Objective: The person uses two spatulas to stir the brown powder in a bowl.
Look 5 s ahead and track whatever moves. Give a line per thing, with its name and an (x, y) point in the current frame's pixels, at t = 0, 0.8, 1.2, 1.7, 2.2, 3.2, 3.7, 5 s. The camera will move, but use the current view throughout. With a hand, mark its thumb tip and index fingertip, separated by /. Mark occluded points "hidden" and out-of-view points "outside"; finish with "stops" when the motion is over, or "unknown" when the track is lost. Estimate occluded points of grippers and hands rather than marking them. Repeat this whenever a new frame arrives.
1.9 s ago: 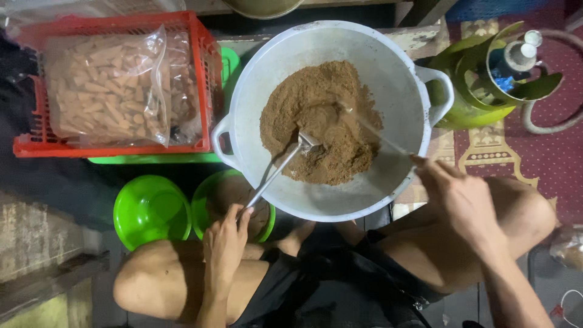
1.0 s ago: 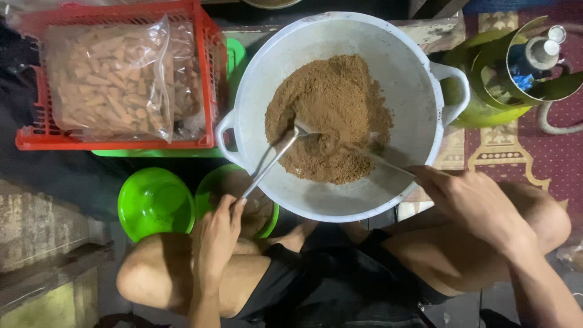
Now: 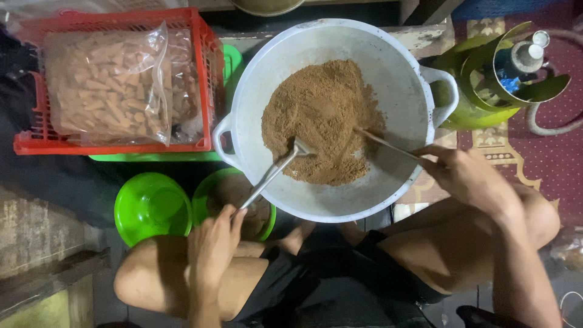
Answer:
metal spatula: (272, 176) (266, 185) (269, 176) (275, 170) (276, 171) (274, 166) (269, 178) (233, 151)
perforated metal spatula: (384, 143) (381, 103) (390, 127) (376, 149) (392, 129) (388, 125) (382, 151) (415, 106)
left hand: (244, 213)/(233, 222) (240, 225)/(227, 233) (239, 219)/(228, 226) (246, 208)/(235, 214) (248, 212)/(239, 217) (239, 199)/(226, 203) (232, 210)/(219, 215) (201, 183)/(182, 192)
right hand: (423, 163)/(416, 151) (418, 134)/(411, 117) (438, 160)/(432, 142) (410, 168)/(400, 159) (437, 170)/(432, 151) (422, 145)/(414, 133) (427, 169)/(412, 158) (463, 140)/(464, 131)

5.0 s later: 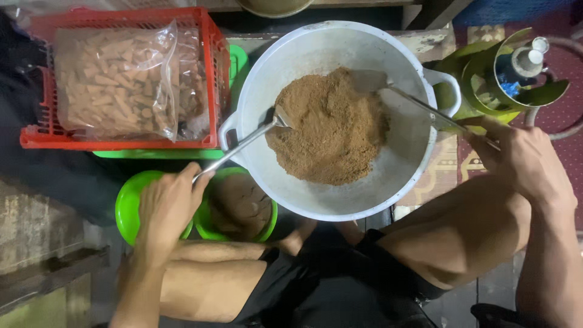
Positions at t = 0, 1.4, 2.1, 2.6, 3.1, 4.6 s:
metal spatula: (242, 146) (267, 166) (255, 184) (281, 154) (254, 165) (269, 149)
perforated metal spatula: (424, 106) (369, 131) (419, 140) (400, 132) (397, 94) (395, 123)
left hand: (210, 176)/(191, 185) (233, 206)/(217, 212) (218, 218)/(199, 223) (253, 185)/(238, 192) (219, 206)/(200, 213) (240, 183)/(227, 189)
right hand: (471, 139)/(472, 131) (406, 153)/(399, 143) (462, 151)/(447, 144) (430, 152)/(423, 141) (438, 125)/(432, 113) (434, 154)/(434, 149)

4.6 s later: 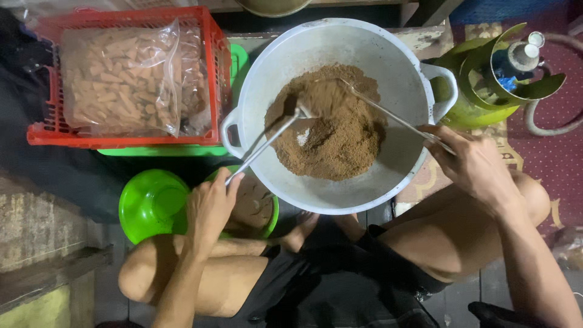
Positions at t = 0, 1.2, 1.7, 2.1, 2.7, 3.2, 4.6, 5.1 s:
metal spatula: (269, 143) (260, 164) (281, 171) (279, 164) (251, 160) (280, 143) (274, 172) (282, 166)
perforated metal spatula: (392, 115) (414, 109) (400, 158) (400, 141) (385, 141) (396, 149) (401, 130) (422, 111)
left hand: (240, 177)/(228, 183) (232, 202)/(213, 210) (250, 199)/(235, 209) (251, 194)/(237, 202) (223, 197)/(206, 205) (253, 175)/(242, 186) (246, 209)/(232, 219) (256, 199)/(241, 210)
right hand: (431, 145)/(431, 140) (463, 152)/(462, 130) (438, 176)/(434, 174) (440, 172)/(439, 170) (436, 174)/(431, 157) (429, 171)/(421, 158) (445, 161)/(442, 144) (478, 148)/(476, 130)

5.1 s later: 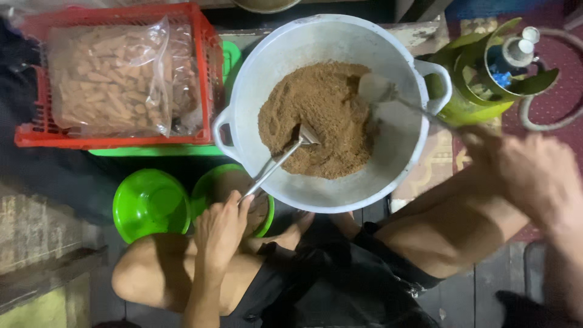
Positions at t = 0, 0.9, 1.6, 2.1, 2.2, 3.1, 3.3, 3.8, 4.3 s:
metal spatula: (276, 165) (267, 160) stops
perforated metal spatula: (415, 108) (399, 97) (433, 54) (453, 27) (452, 27) (445, 59) (456, 33) (482, 66) (475, 99)
left hand: (250, 198)/(235, 209) (243, 201)/(231, 206) (239, 199)/(233, 206) (236, 197)/(229, 201) stops
right hand: (471, 145)/(470, 127) (466, 95)/(467, 91) unknown

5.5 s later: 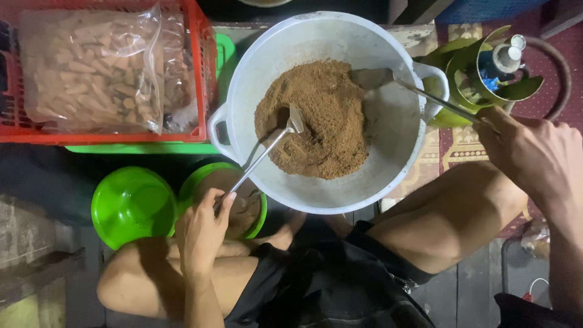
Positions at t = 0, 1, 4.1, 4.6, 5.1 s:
metal spatula: (261, 158) (265, 158) (249, 132) (251, 137) (247, 136)
perforated metal spatula: (424, 94) (413, 92) hidden hidden (388, 183)
right hand: (483, 123)/(491, 114) (465, 113)/(476, 113) unknown

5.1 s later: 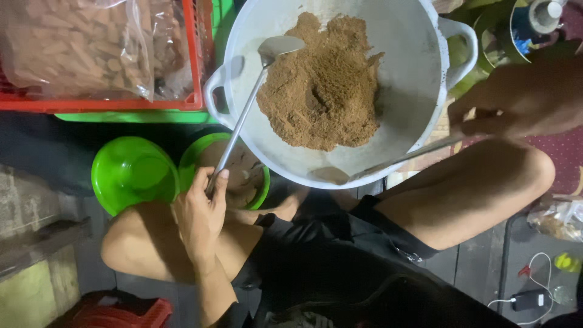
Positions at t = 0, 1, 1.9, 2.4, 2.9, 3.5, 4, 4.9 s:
metal spatula: (248, 106) (243, 103) (261, 122) (254, 163) (266, 150) (287, 139) (262, 134) (250, 130)
perforated metal spatula: (401, 159) (346, 156) (396, 132) (415, 92) (442, 54) (395, 112) (413, 64) (425, 101)
left hand: (224, 173)/(217, 176) (220, 173)/(213, 179) (231, 177)/(223, 181) (217, 211)/(205, 223) (230, 198)/(218, 207) (253, 177)/(238, 186) (231, 187)/(216, 193) (214, 185)/(205, 193)
right hand: (540, 124)/(533, 137) (425, 166)/(412, 170) (464, 129)/(465, 118) (496, 101)/(493, 111) (513, 95)/(496, 68) (434, 128)/(428, 115) (477, 105)/(455, 87) (499, 148)/(471, 118)

